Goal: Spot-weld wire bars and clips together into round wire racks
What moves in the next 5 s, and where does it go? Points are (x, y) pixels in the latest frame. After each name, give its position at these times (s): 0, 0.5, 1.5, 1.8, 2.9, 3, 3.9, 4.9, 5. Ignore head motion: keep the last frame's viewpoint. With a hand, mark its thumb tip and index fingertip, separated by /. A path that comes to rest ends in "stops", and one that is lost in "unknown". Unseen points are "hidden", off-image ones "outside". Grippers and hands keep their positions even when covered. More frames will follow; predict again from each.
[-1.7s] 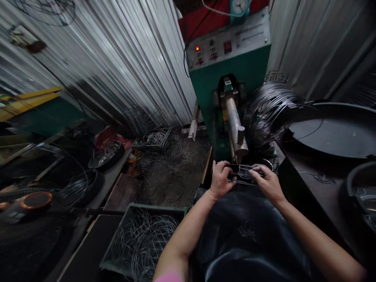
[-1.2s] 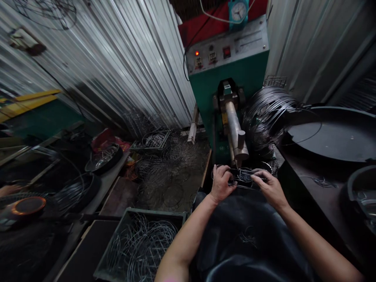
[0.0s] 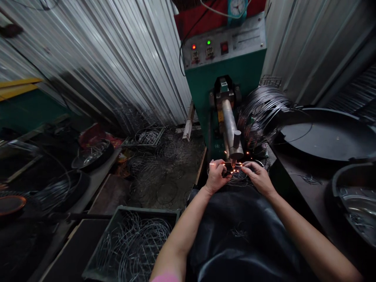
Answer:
left hand: (230, 175)/(226, 173) (251, 195)/(249, 186) (240, 183)/(233, 181) (237, 179)/(230, 177) (218, 172)/(218, 173) (221, 179)/(218, 178) (242, 181)/(232, 177) (226, 175)/(221, 175) (225, 173)/(220, 174)
right hand: (242, 167)/(243, 170) (258, 175)/(256, 175) (249, 179)/(245, 177) (243, 173)/(240, 172) (243, 171)/(240, 169) (252, 176)/(249, 171) (243, 171)/(241, 172) (246, 173)/(245, 174) (243, 170)/(242, 170)

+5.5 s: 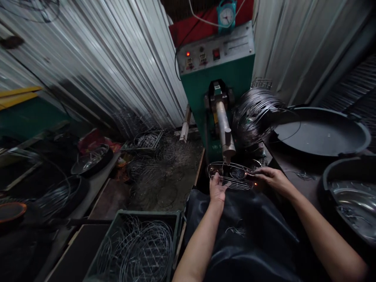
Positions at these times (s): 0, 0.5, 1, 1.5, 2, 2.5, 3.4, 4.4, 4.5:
left hand: (217, 173)/(217, 175) (209, 171)/(213, 177) (209, 175)/(212, 179) (210, 173)/(214, 176) (251, 190)/(248, 178) (251, 186)/(251, 187) (232, 188)/(231, 187) (233, 180)/(233, 182) (233, 180)/(232, 181)
right hand: (254, 175)/(253, 174) (241, 167)/(235, 168) (238, 166)/(236, 169) (234, 164)/(235, 168) (256, 174)/(254, 173) (260, 183)/(259, 183) (246, 182)/(243, 185) (246, 175)/(242, 177) (244, 175)/(242, 177)

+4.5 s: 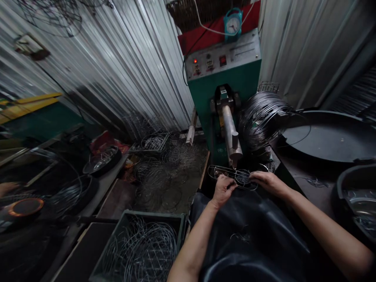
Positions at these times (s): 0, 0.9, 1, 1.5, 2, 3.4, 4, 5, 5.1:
round wire rack: (233, 177) (237, 179) (237, 178) (239, 181) (239, 180) (233, 181) (236, 190) (240, 198) (240, 199)
left hand: (239, 185)/(238, 186) (226, 180)/(224, 180) (224, 178)/(221, 178) (224, 181)/(220, 175) (243, 184)/(234, 174) (239, 191)/(226, 189) (243, 205)/(241, 189) (246, 207)/(242, 194) (247, 207)/(243, 195)
right hand: (251, 180)/(248, 181) (255, 177)/(253, 178) (250, 173)/(248, 174) (248, 172)/(245, 172) (263, 182)/(261, 179) (248, 180)/(244, 179) (247, 189)/(241, 184) (254, 198)/(248, 194) (255, 199)/(248, 195)

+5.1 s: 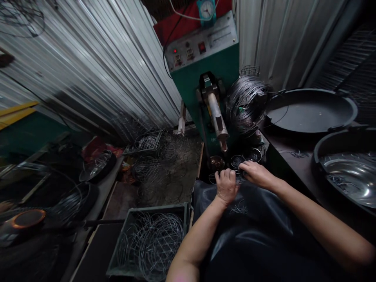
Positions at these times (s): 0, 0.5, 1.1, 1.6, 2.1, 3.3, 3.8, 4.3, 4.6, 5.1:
round wire rack: (234, 178) (232, 163) (232, 157) (231, 160) (232, 159) (232, 159) (231, 161) (219, 159) (209, 170) (230, 207)
small wire clip: hidden hidden hidden hidden hidden (257, 205) (270, 202) (269, 198) (272, 196) (277, 196)
left hand: (239, 182)/(235, 172) (230, 169)/(226, 161) (227, 162)/(223, 152) (227, 161)/(221, 151) (209, 182)/(205, 178) (238, 170)/(247, 171) (238, 167)/(243, 164) (224, 172)/(226, 173) (213, 181)/(213, 179) (213, 200)/(204, 192)
right hand: (245, 174)/(239, 171) (240, 160)/(236, 161) (236, 150)/(233, 151) (237, 154)/(234, 152) (242, 210)/(239, 208) (254, 208)/(257, 211) (268, 204)/(269, 204) (268, 200)/(266, 198) (271, 200)/(271, 198) (272, 196)/(276, 200)

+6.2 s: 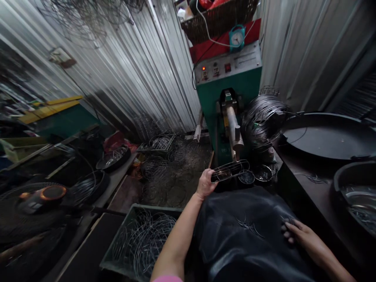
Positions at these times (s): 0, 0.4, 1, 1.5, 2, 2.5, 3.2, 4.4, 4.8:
round wire rack: (230, 171) (231, 176) (238, 179) (233, 178) (236, 177) (236, 177) (237, 176) (232, 164) (227, 160)
small wire clip: (285, 221) (285, 218) (284, 219) (283, 218) (269, 192) (264, 200) (250, 182) (245, 179) (240, 171)
right hand: (283, 222)/(282, 222) (283, 222)/(283, 220) (282, 222)/(282, 218) (282, 222)/(283, 219) (274, 194)/(271, 192) (266, 200)/(263, 199) (251, 184)/(249, 184) (244, 181)/(241, 180) (239, 172)/(238, 174)

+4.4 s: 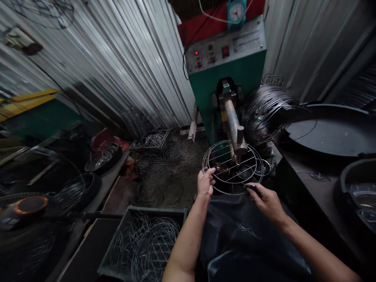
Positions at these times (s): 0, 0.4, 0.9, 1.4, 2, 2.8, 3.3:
round wire rack: (233, 168) (227, 162) (226, 161) (227, 160) (227, 160) (229, 162) (231, 163)
small wire clip: (248, 186) (243, 176) (243, 171) (243, 168) hidden hidden hidden
left hand: (215, 168)/(208, 170) (212, 165)/(205, 168) (212, 163)/(205, 166) (212, 161)/(206, 165) (212, 160)/(208, 165) (213, 164)/(208, 168) (216, 163)/(210, 169)
right hand: (247, 189)/(244, 187) (241, 177)/(239, 179) (241, 173)/(241, 174) (242, 171)/(240, 172) (262, 185)/(258, 184) (264, 202)/(264, 201) (253, 184)/(251, 182)

